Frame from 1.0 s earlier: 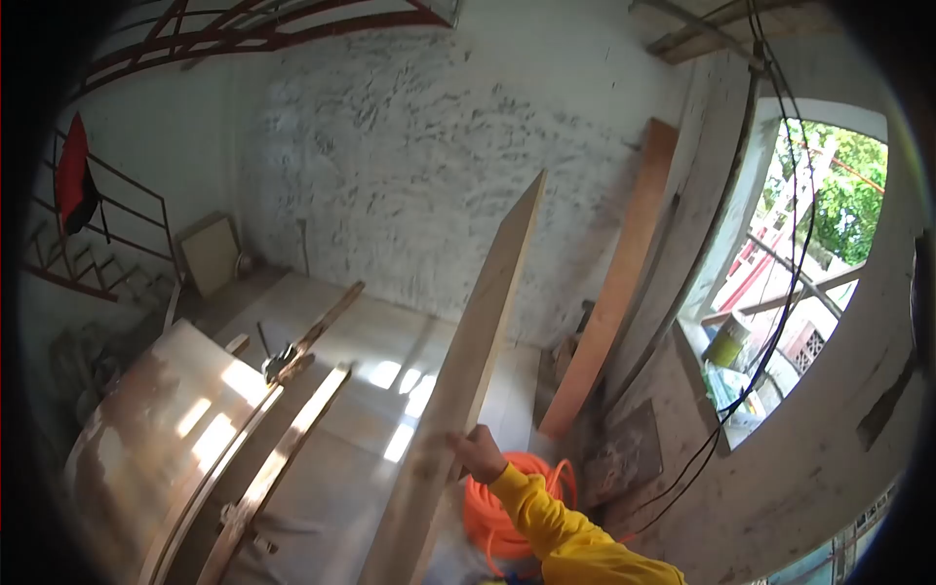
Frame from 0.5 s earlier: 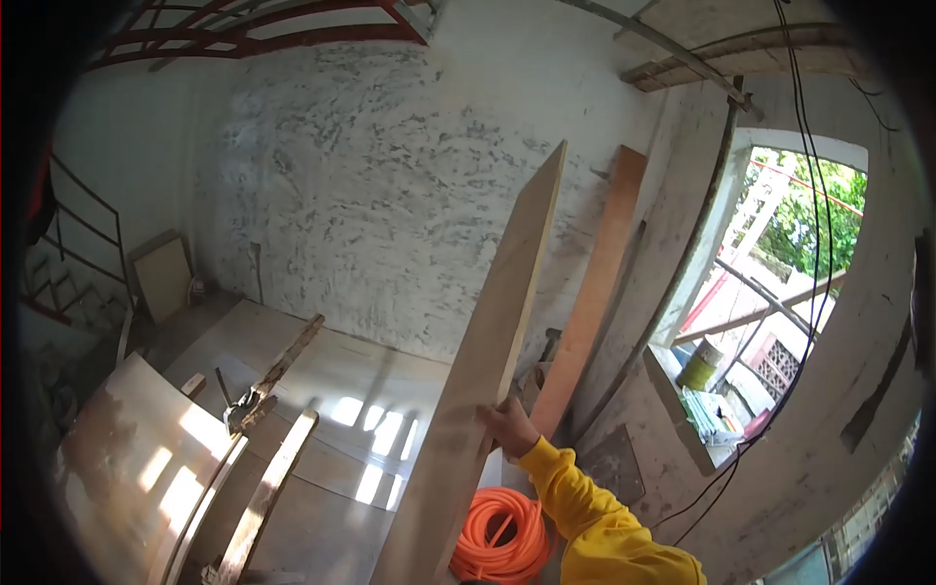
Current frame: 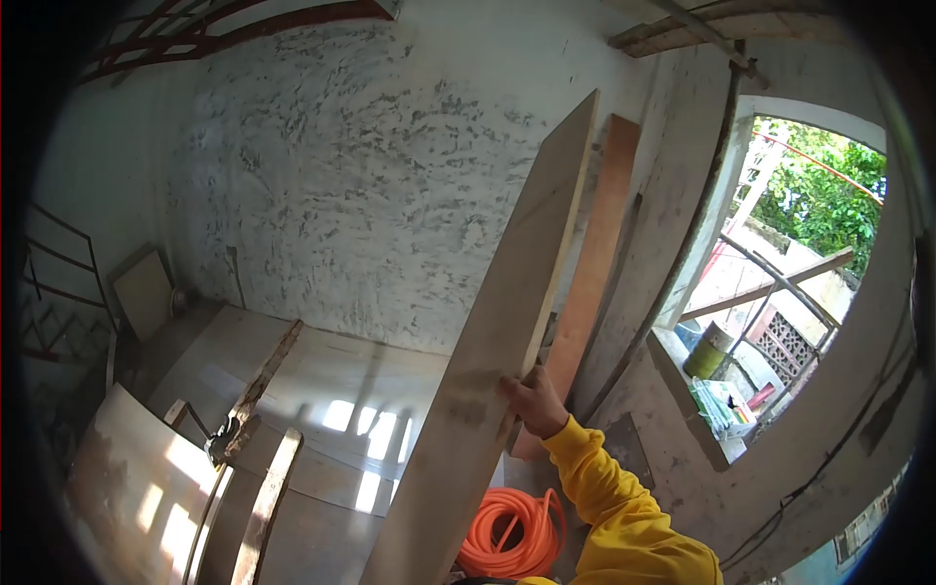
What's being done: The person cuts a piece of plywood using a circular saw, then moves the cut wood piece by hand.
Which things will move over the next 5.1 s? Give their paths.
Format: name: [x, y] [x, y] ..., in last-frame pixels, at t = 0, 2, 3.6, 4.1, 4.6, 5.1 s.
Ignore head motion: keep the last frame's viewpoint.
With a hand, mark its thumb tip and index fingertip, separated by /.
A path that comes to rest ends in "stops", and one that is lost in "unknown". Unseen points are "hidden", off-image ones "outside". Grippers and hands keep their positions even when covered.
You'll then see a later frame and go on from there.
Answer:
long plywood plank: [490, 358] [409, 235] [388, 274] [388, 274] hidden hidden
black and yellow bar clamp: [219, 439] [219, 439] [219, 439] [219, 439] [214, 463] [213, 461]
left hand: [359, 558]/[360, 550] [409, 347]/[406, 341] [478, 546]/[476, 553] [473, 554]/[473, 552] [402, 552]/[403, 550] [385, 549]/[388, 547]
right hand: [501, 379]/[496, 381] [476, 113]/[471, 116] [389, 400]/[387, 395] [223, 431]/[213, 422] [216, 469]/[218, 466] [216, 464]/[222, 465]

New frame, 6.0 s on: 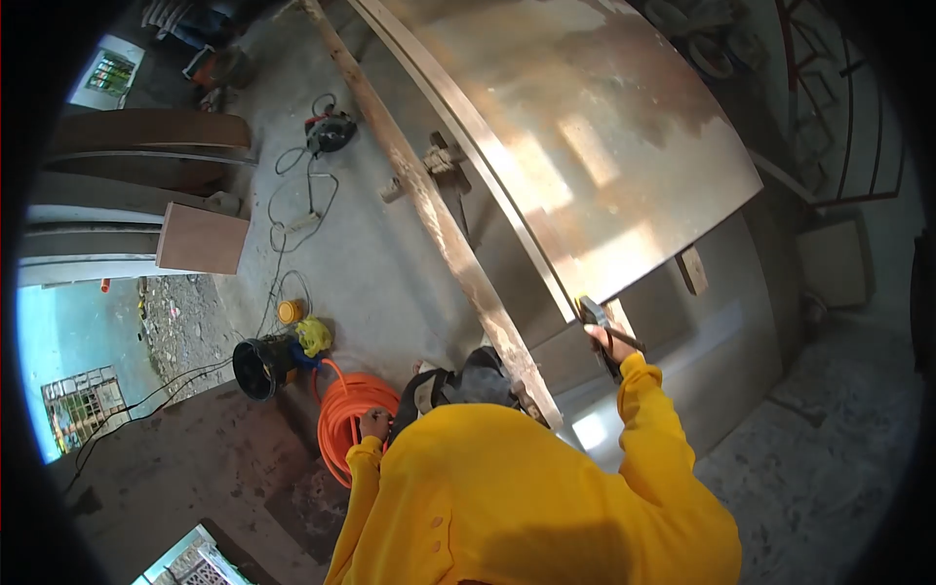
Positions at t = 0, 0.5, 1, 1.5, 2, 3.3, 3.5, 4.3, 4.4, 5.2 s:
black and yellow bar clamp: [598, 320] [598, 320] [591, 329] [610, 340] [648, 204] [648, 214] stops
claw hammer with wooden handle: hidden hidden hidden hidden hidden [318, 188] [271, 101] outside outside outside
left hand: [383, 411]/[386, 411] [383, 413]/[386, 414] [383, 416]/[386, 416] [380, 407]/[382, 408] [347, 409]/[349, 409] [276, 184]/[278, 175] [275, 131]/[291, 111] [362, 3]/[368, 11] [359, 4]/[357, 21] [372, 1]/[358, 17]
right hand: [587, 328]/[592, 338] [587, 326]/[594, 340] [583, 331]/[579, 346] [620, 351]/[597, 357] [629, 211]/[664, 214] [309, 194]/[325, 179] [260, 110]/[279, 98] outside outside outside

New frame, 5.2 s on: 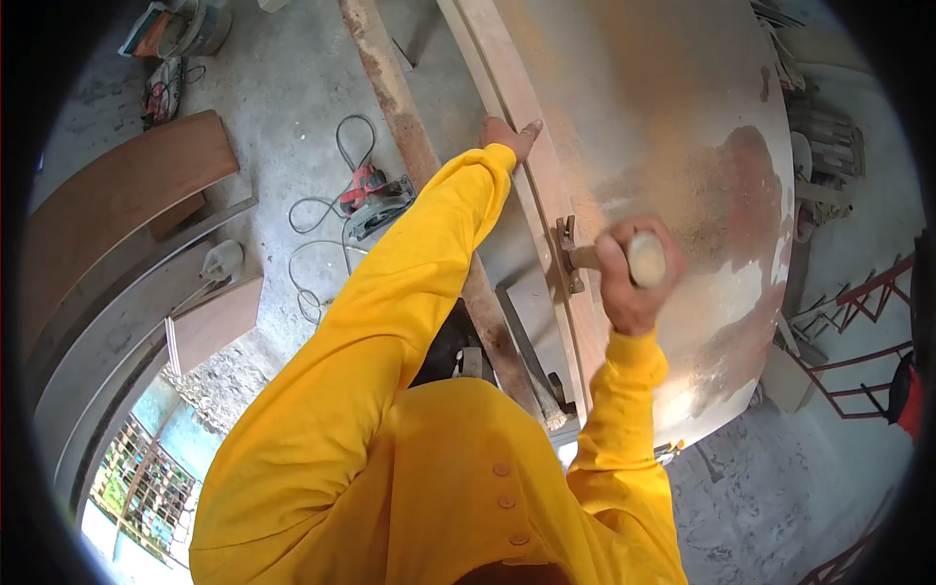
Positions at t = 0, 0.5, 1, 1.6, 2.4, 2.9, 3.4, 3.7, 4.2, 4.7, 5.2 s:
claw hammer with wooden handle: [597, 257] [614, 294] [607, 290] [588, 416] [383, 455] [304, 484] [258, 397] [235, 376] [209, 349] [183, 396] [186, 502]
left hand: [539, 124]/[489, 124] [537, 119]/[487, 114] [539, 126]/[484, 124] [508, 218]/[476, 196] [418, 415]/[410, 401] [297, 476]/[289, 473] [261, 462]/[259, 458] [272, 462]/[277, 462] [200, 420]/[202, 416] [191, 403]/[190, 395] [199, 398]/[197, 387]
right hand: [603, 235]/[616, 238] [612, 297]/[622, 296] [623, 286]/[630, 290] [618, 389]/[621, 398] [352, 523]/[354, 506] [283, 435]/[276, 409] [274, 415]/[279, 398] [255, 371]/[260, 358] [216, 362]/[220, 354] [184, 397]/[176, 384] [176, 492]/[183, 495]

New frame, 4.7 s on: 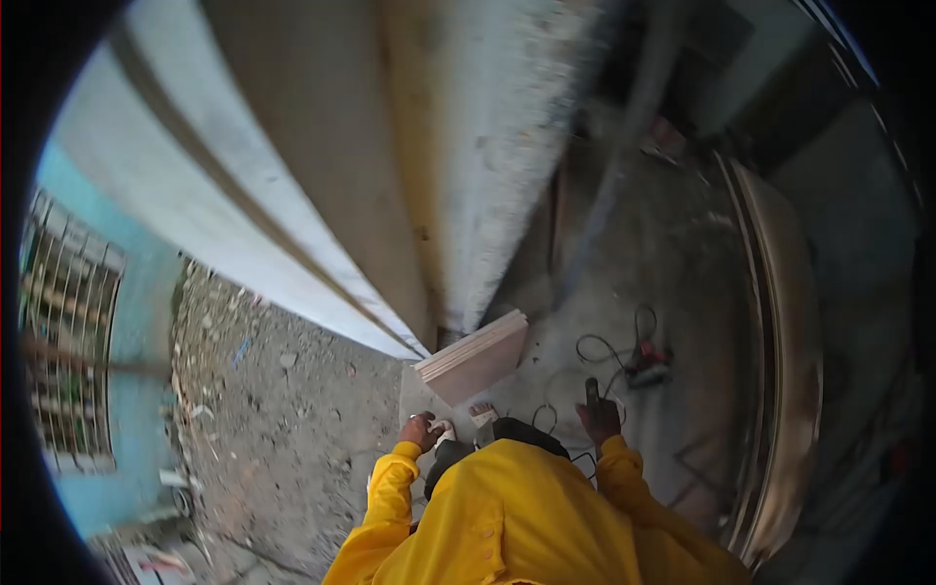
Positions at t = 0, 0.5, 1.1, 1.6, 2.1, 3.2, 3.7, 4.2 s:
claw hammer with wooden handle: [594, 402] [634, 535] [685, 464] [742, 422] [758, 364] [711, 141] [724, 125] [748, 128]
left hand: [443, 429]/[433, 418] [445, 432]/[442, 416] [496, 415]/[489, 400] [642, 376]/[637, 361] [723, 360]/[720, 354] [716, 144]/[714, 151] [726, 130]/[724, 134] [743, 124]/[741, 128]
right hand: [576, 406]/[592, 384] [649, 504]/[645, 515] [694, 438]/[692, 438] [744, 395]/[743, 409] [760, 340]/[759, 353] [725, 144]/[716, 148] [726, 125]/[721, 134] [736, 118]/[744, 128]

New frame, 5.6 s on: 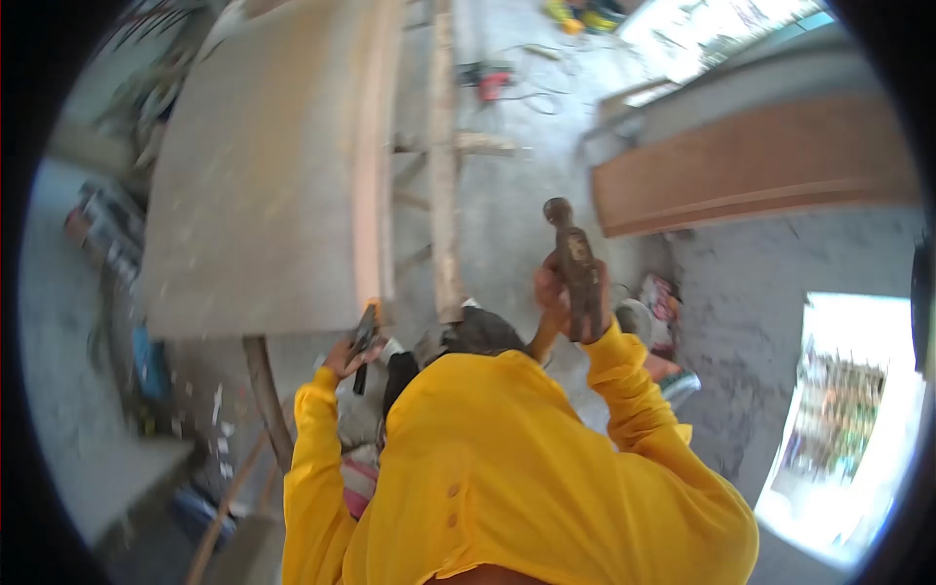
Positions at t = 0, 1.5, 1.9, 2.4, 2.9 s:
black and yellow bar clamp: [364, 336] [339, 363] [275, 371] [233, 283] [251, 252]
claw hammer with wooden handle: [567, 290] [458, 464] [435, 452] [446, 460] [446, 460]
left hand: [377, 351]/[376, 336] [336, 391]/[336, 380] [281, 417]/[279, 395] [257, 304]/[231, 295] [281, 270]/[243, 266]
right hand: [535, 269]/[547, 276] [496, 449]/[507, 414] [489, 431]/[486, 399] [511, 396]/[516, 381] [528, 462]/[532, 458]

